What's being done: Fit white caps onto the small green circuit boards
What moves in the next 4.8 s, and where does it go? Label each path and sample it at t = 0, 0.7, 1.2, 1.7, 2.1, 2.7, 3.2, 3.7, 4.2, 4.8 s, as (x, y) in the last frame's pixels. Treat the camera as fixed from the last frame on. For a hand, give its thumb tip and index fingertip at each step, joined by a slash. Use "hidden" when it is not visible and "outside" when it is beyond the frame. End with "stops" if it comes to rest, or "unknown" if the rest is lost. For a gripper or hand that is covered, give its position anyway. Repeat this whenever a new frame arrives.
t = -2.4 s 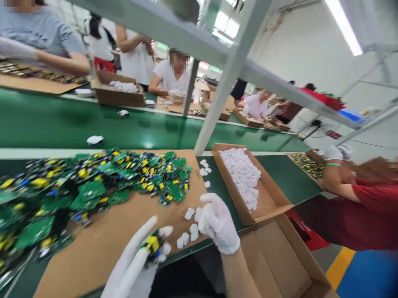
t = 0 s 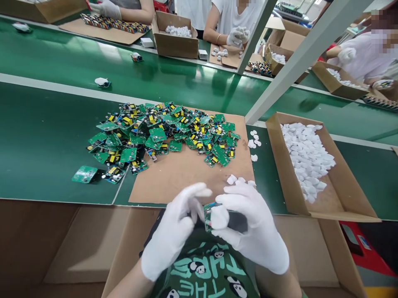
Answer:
small green circuit board: (212, 217) (206, 243) (192, 240) (187, 242) (195, 236) (197, 234) (218, 151) (232, 94) stops
white plastic cap: (219, 217) hidden (198, 242) (194, 241) (197, 234) (197, 231) (215, 182) (233, 90) stops
small green circuit board: hidden hidden hidden hidden hidden hidden hidden hidden (139, 166) (198, 207)
left hand: (202, 215)/(204, 185) (230, 239)/(230, 235) (231, 248)/(232, 257) (216, 219)/(221, 250) (231, 239)/(235, 259) (233, 243)/(235, 246) (210, 211)/(209, 177) (156, 158)/(147, 146) (149, 166)/(132, 153) (193, 211)/(195, 190)
right hand: (214, 220)/(218, 209) (219, 263)/(217, 235) (215, 260)/(207, 232) (220, 262)/(215, 239) (221, 261)/(212, 223) (222, 252)/(211, 223) (214, 180)/(207, 172) (229, 117)/(230, 114) (230, 180)/(224, 171) (229, 199)/(225, 195)

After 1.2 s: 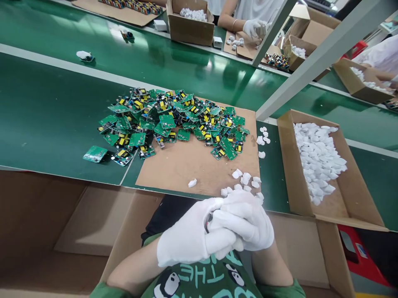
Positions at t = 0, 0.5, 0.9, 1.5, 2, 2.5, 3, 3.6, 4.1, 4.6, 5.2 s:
small green circuit board: (210, 221) (206, 222) (212, 218) (214, 217) (240, 136) (259, 77) stops
white plastic cap: (215, 223) (213, 222) (214, 216) (215, 213) (237, 166) (260, 72) stops
small green circuit board: hidden hidden hidden hidden hidden hidden (148, 150) (205, 196) (212, 196) (212, 203) (208, 204)
white plastic cap: hidden hidden hidden hidden hidden hidden hidden (231, 195) (227, 201) (220, 205) (215, 215)
left hand: (235, 237)/(235, 246) (223, 208)/(226, 239) (239, 228)/(239, 248) (240, 233)/(240, 236) (217, 200)/(217, 168) (164, 145)/(155, 132) (158, 151)/(142, 137) (199, 198)/(202, 179) (209, 197)/(212, 183) (211, 201)/(216, 187) (217, 204)/(220, 189)
right hand: (219, 246)/(213, 220) (225, 248)/(221, 227) (225, 249)/(220, 211) (226, 240)/(217, 212) (223, 171)/(216, 163) (241, 110)/(241, 107) (236, 173)/(231, 164) (236, 191)/(233, 187) (224, 208)/(228, 195) (219, 214)/(224, 208) (217, 228)/(213, 218)

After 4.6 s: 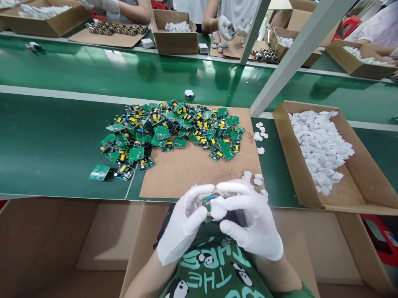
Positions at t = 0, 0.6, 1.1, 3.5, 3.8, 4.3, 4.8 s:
small green circuit board: (210, 206) (202, 208) (196, 219) (191, 218) (187, 220) (187, 218) (180, 216)
white plastic cap: (218, 208) (208, 217) (196, 219) (196, 218) (192, 219) (189, 219) (182, 220)
left hand: (208, 205)/(213, 190) (215, 207)/(218, 191) (226, 223)/(222, 225) (226, 240)/(223, 244) (226, 225)/(228, 246) (230, 232)/(232, 238) (209, 215)/(229, 233)
right hand: (218, 217)/(220, 210) (215, 231)/(210, 222) (206, 234)/(208, 218) (219, 238)/(210, 223) (222, 232)/(211, 212) (222, 239)/(207, 214) (209, 234)/(194, 207)

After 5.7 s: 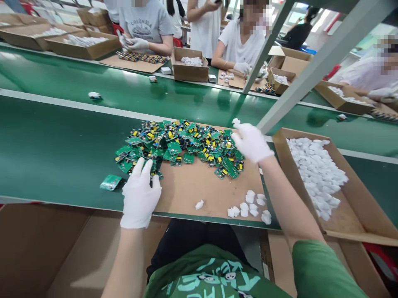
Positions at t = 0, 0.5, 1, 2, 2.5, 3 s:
small green circuit board: hidden hidden (187, 188) (216, 215) (217, 222) (218, 235)
white plastic cap: hidden hidden (236, 202) (244, 209) (226, 225) (226, 235)
left hand: (156, 173)/(152, 160) (155, 170)/(153, 159) (177, 187)/(185, 176) (208, 205)/(218, 202) (216, 201)/(224, 227) (226, 206)/(227, 238)
right hand: (229, 137)/(227, 133) (235, 209)/(228, 206) (247, 197)/(236, 187) (250, 213)/(240, 223) (227, 232)/(223, 226) (223, 247)/(226, 233)

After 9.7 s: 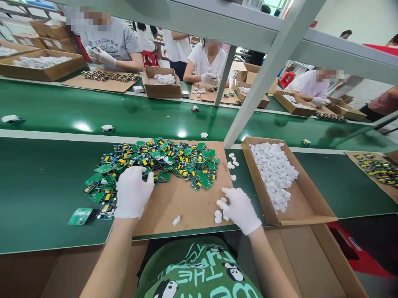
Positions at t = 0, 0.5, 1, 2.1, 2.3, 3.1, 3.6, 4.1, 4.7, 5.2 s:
small green circuit board: (147, 175) (164, 186) (188, 200) (201, 216) (202, 218) (197, 231) (199, 241) (192, 237) (192, 243) (197, 236)
white plastic cap: hidden (218, 190) (219, 213) (206, 207) (205, 207) (192, 230) (194, 236) (194, 233) (195, 243) (193, 236)
right hand: (222, 201)/(221, 193) (221, 187)/(213, 181) (219, 202)/(220, 204) (209, 209)/(207, 205) (204, 209)/(207, 205) (192, 245)/(194, 226) (198, 256)/(192, 234) (199, 260)/(190, 242) (199, 265)/(187, 231) (197, 268)/(188, 252)

